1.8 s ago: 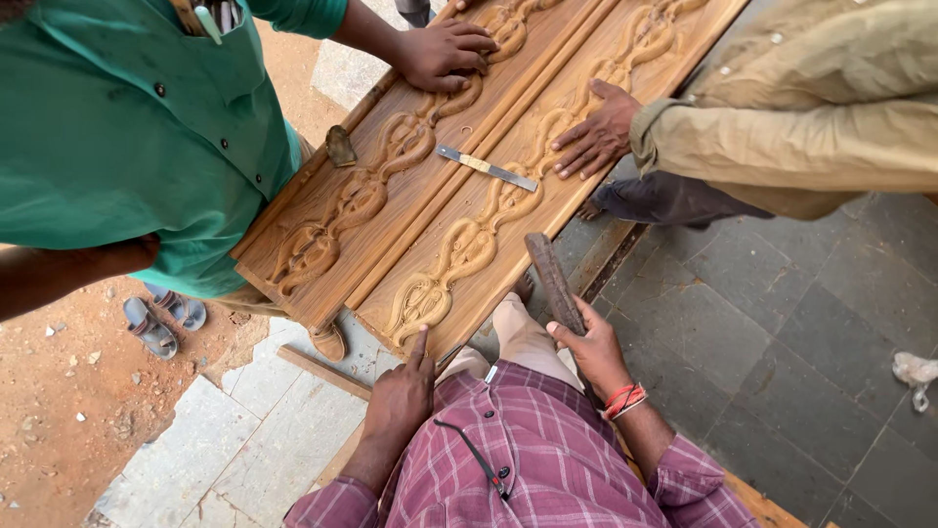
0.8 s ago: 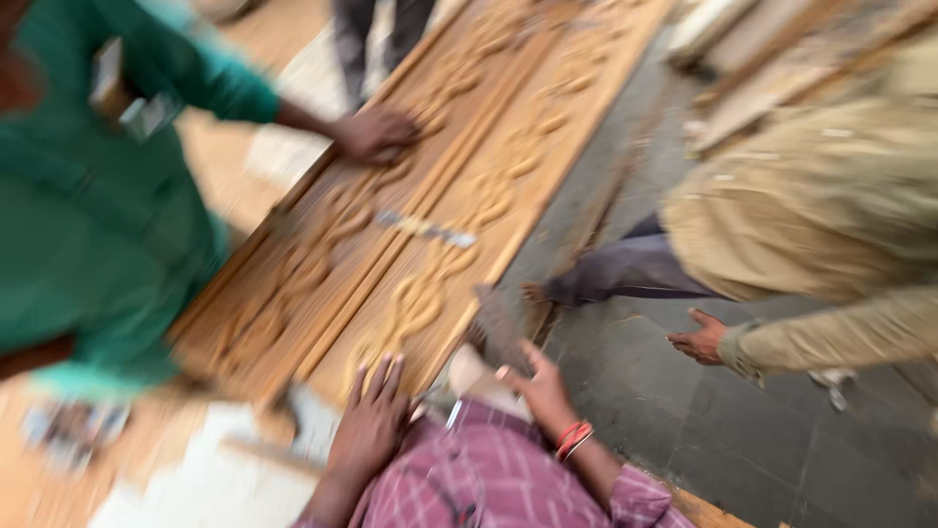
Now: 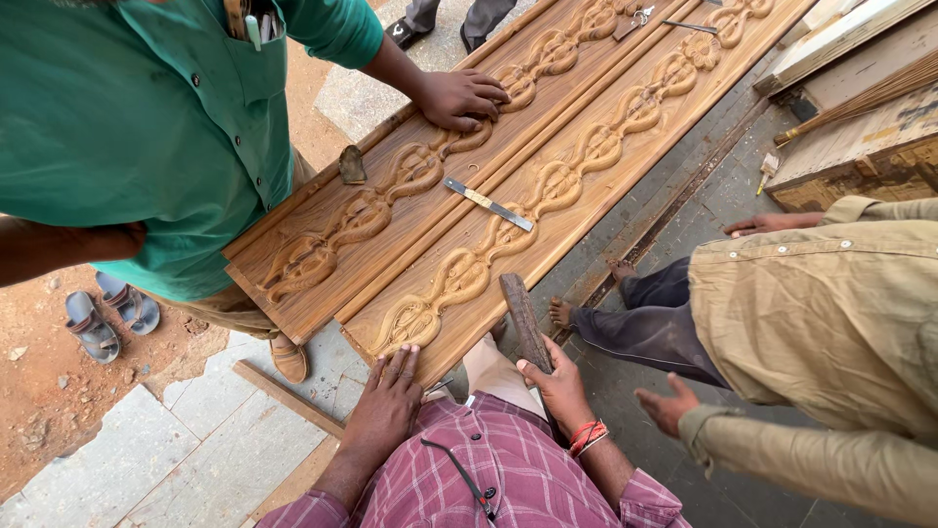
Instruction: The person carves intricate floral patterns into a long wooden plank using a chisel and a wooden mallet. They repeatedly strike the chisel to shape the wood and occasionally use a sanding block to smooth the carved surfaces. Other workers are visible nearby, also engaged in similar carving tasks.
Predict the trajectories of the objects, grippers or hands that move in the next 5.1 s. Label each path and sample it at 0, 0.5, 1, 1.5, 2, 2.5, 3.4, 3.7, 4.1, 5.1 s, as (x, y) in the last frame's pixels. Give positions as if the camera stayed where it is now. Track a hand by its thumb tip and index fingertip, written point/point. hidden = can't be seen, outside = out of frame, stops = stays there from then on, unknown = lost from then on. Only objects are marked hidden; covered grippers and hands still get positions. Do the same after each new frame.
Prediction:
dark wooden mallet: (526, 326) (520, 325) (528, 326) (530, 339) (529, 331) (516, 333) (331, 288) (331, 307) (341, 318) (308, 371)
thin metal chisel: hidden hidden hidden (393, 299) (367, 317) (338, 363) (366, 374) (378, 368) (385, 359) (382, 356)
left hand: (420, 400)/(406, 402) (418, 399)/(405, 401) (424, 386)/(420, 382) (395, 305)/(399, 294) (370, 320)/(367, 312) (342, 357)/(343, 356) (369, 365)/(364, 366) (385, 363)/(368, 365) (388, 357)/(373, 361) (388, 354)/(375, 358)
right hand: (519, 363)/(532, 334) (515, 366)/(529, 336) (523, 365)/(535, 336) (524, 375)/(534, 346) (526, 369)/(537, 333) (518, 372)/(527, 337) (375, 322)/(357, 274) (383, 329)/(366, 289) (390, 334)/(358, 282) (358, 371)/(289, 347)

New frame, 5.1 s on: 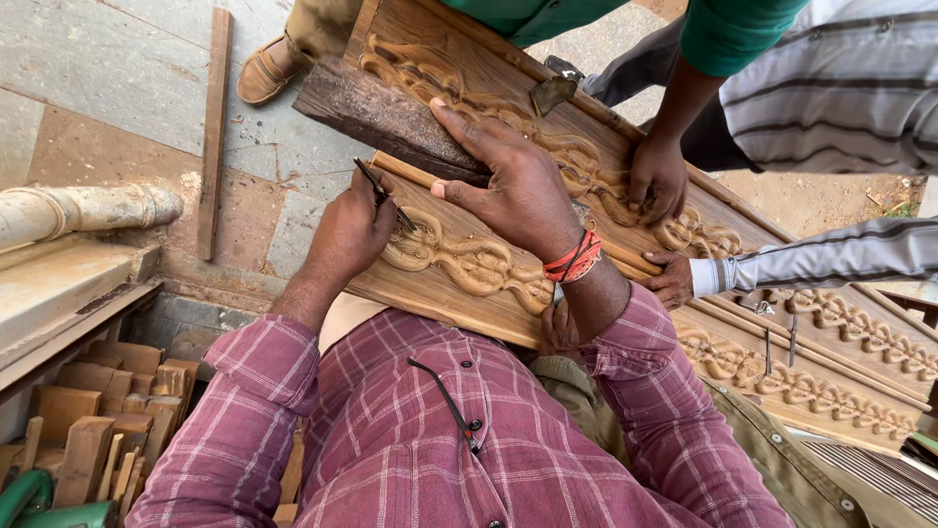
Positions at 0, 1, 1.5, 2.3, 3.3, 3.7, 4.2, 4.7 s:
dark wooden mallet: (410, 135) (435, 168) (409, 149) (411, 177) (427, 154) (428, 173) (405, 150) (412, 157)
thin metal chisel: (383, 194) (400, 211) (392, 207) (381, 218) (370, 195) (385, 204) stops
left hand: (391, 201)/(376, 186) (404, 214)/(383, 199) (401, 220)/(387, 207) (395, 218)/(375, 211) (386, 199)/(373, 185) (397, 209)/(380, 193) (399, 209)/(380, 195) (398, 209)/(379, 202)
right hand: (430, 198)/(438, 102) (445, 208)/(412, 137) (429, 204)/(416, 120) (422, 218)/(387, 149) (452, 218)/(461, 132) (443, 205)/(415, 142) (432, 203)/(416, 120) (435, 200)/(409, 126)

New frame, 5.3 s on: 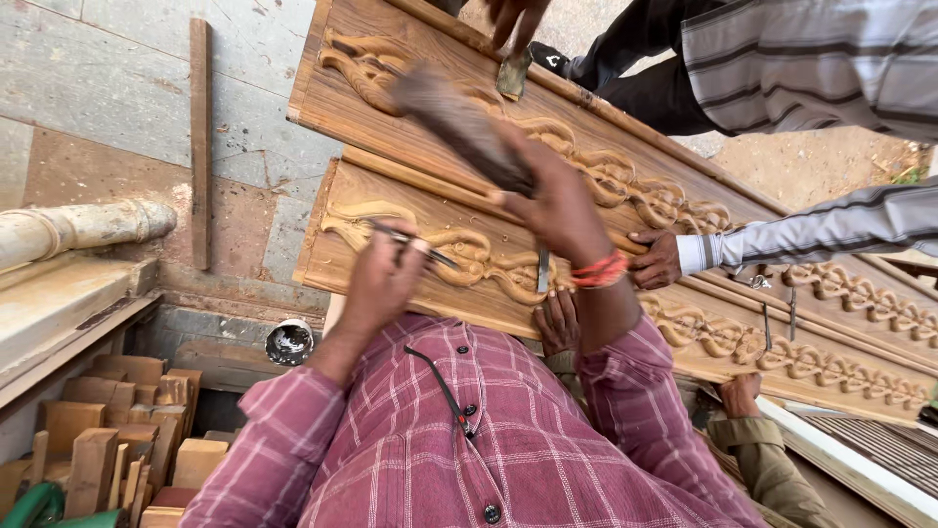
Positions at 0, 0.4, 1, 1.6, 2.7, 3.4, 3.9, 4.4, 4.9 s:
dark wooden mallet: (476, 139) (591, 198) (573, 169) (592, 212) stops
thin metal chisel: (415, 245) (464, 251) (472, 247) (500, 260) stops
flat chisel with taped grip: (542, 264) (542, 264) (542, 264) (563, 230) (505, 257) (490, 257) (498, 269) (495, 274) (501, 269)
left hand: (417, 244)/(413, 231) (485, 259)/(472, 238) (492, 270)/(481, 247) (402, 228)/(413, 215) (445, 291)/(453, 276) (404, 273)/(406, 272) (401, 273)/(409, 271) (389, 264)/(393, 266) (387, 252)/(389, 255)
right hand: (494, 207)/(500, 126) (601, 233)/(632, 208) (573, 215)/(615, 205) (535, 242)/(557, 238) (478, 239)/(490, 250) (482, 247)/(490, 249) (495, 242)/(504, 248) (499, 249)/(507, 255) (502, 250)/(510, 254)

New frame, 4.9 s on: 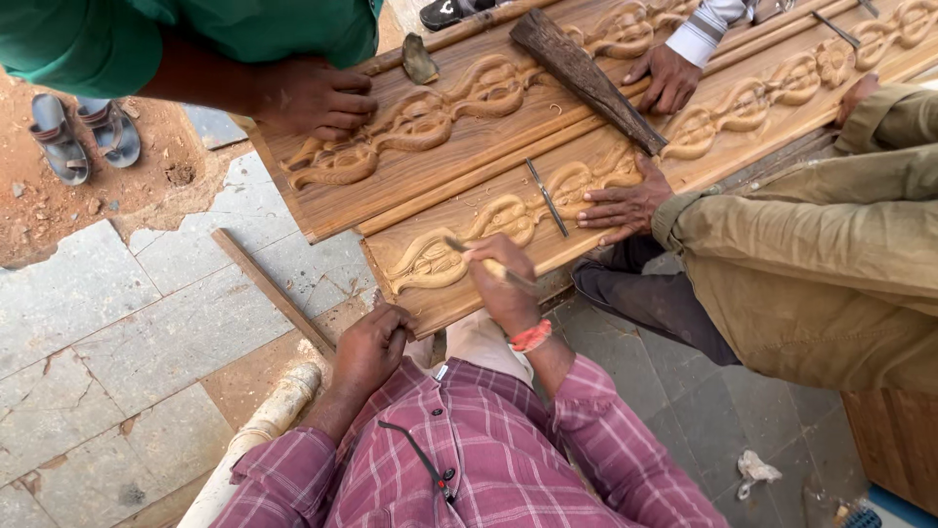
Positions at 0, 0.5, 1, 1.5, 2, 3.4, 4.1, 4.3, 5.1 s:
dark wooden mallet: (586, 81) (586, 81) (586, 81) (586, 81) (586, 81) (553, 90) (615, 139) (601, 186) (556, 218)
thin metal chisel: (547, 198) (547, 198) (547, 198) (547, 198) (529, 193) (438, 230) (474, 243) (479, 248) (483, 235)
flat chisel with taped grip: (494, 267) (495, 294) (531, 238) (544, 139) (518, 149) stops
left hand: (403, 328)/(408, 327) (403, 328)/(408, 329) (396, 328)/(404, 324) (392, 331)/(399, 329) (398, 314)/(408, 309) (412, 245)/(420, 231) (427, 250)/(436, 249) (438, 250)/(452, 248) (442, 238)/(458, 242)
right hand: (471, 262)/(477, 264) (474, 275)/(479, 275) (521, 234)/(532, 223) (539, 154)/(548, 143) (521, 218)/(534, 194) (591, 149)/(628, 116) (582, 198)/(555, 209) (540, 252)/(552, 234) (519, 299)/(555, 263)

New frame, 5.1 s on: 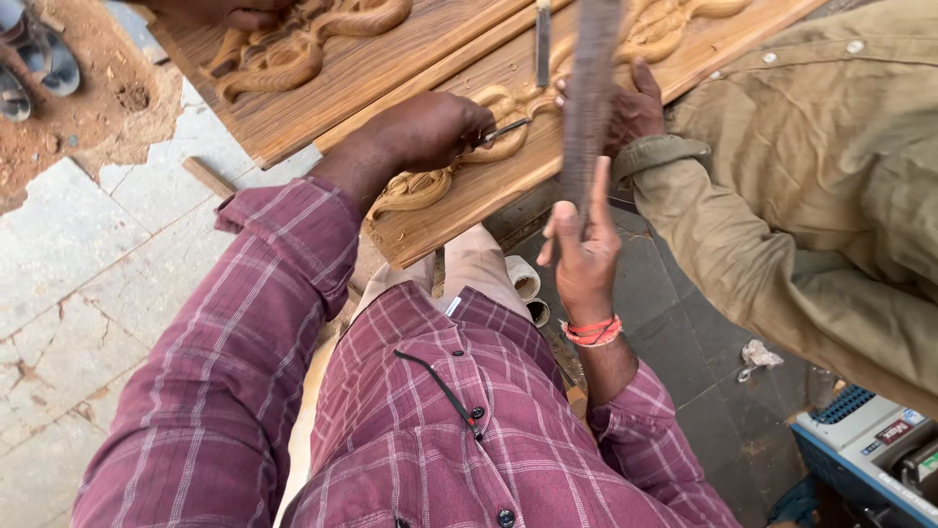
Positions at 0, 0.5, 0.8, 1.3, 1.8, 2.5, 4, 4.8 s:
dark wooden mallet: (589, 103) (558, 109) (552, 105) (514, 125) (641, 101) (555, 75) (469, 55) (462, 60)
thin metal chisel: (500, 132) (485, 131) (476, 130) (440, 148) (432, 116) (444, 106) (422, 115) (404, 127)
left hand: (457, 143)/(476, 146) (460, 143)/(469, 139) (458, 150)/(464, 141) (427, 156)/(435, 155) (428, 134)/(427, 122) (427, 138)/(427, 127) (415, 136)/(409, 126) (405, 146)/(399, 134)
right hand: (557, 211)/(598, 162) (544, 219)/(589, 162) (540, 226)/(584, 170) (533, 239)/(578, 168) (577, 181)/(599, 136) (510, 137)/(548, 45) (505, 127)/(503, 40) (468, 131)/(462, 23)

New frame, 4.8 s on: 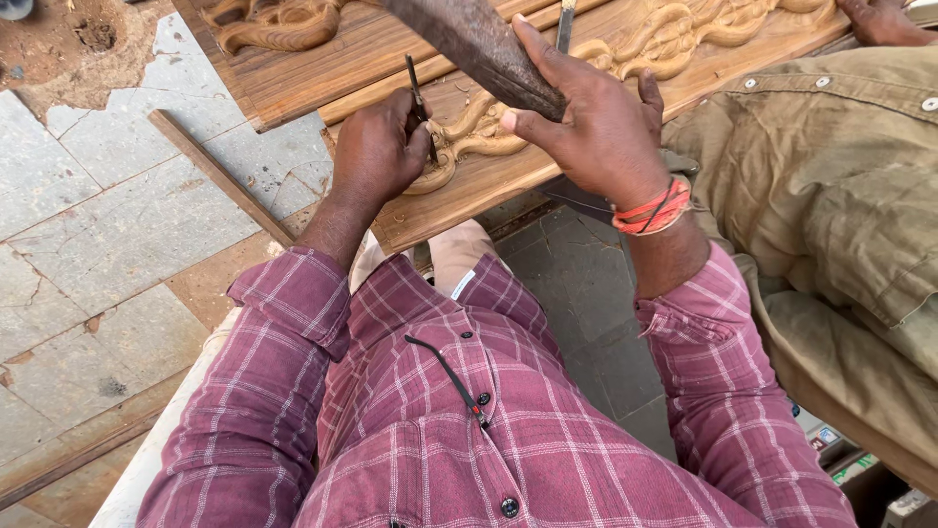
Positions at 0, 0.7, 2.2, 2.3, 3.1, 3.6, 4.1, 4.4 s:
dark wooden mallet: (491, 51) (482, 54) (431, 125) (423, 119) (441, 68) (284, 280) (347, 262) (342, 271)
thin metal chisel: (421, 109) (386, 124) (405, 162) (402, 159) (375, 192) (391, 228) hidden hidden
left hand: (422, 128)/(418, 115) (395, 127)/(381, 118) (421, 156)/(398, 142) (417, 156)/(396, 152) (389, 180)/(390, 161) (400, 196)/(409, 192) (408, 197)/(397, 191) (404, 199)/(391, 196)
right hand: (504, 123)/(525, 15) (501, 139)/(527, 19) (472, 167)/(431, 92) (465, 169)/(431, 86) (460, 164)/(481, 48) (364, 266)/(272, 232) (379, 245)/(315, 254) (361, 259)/(312, 261)

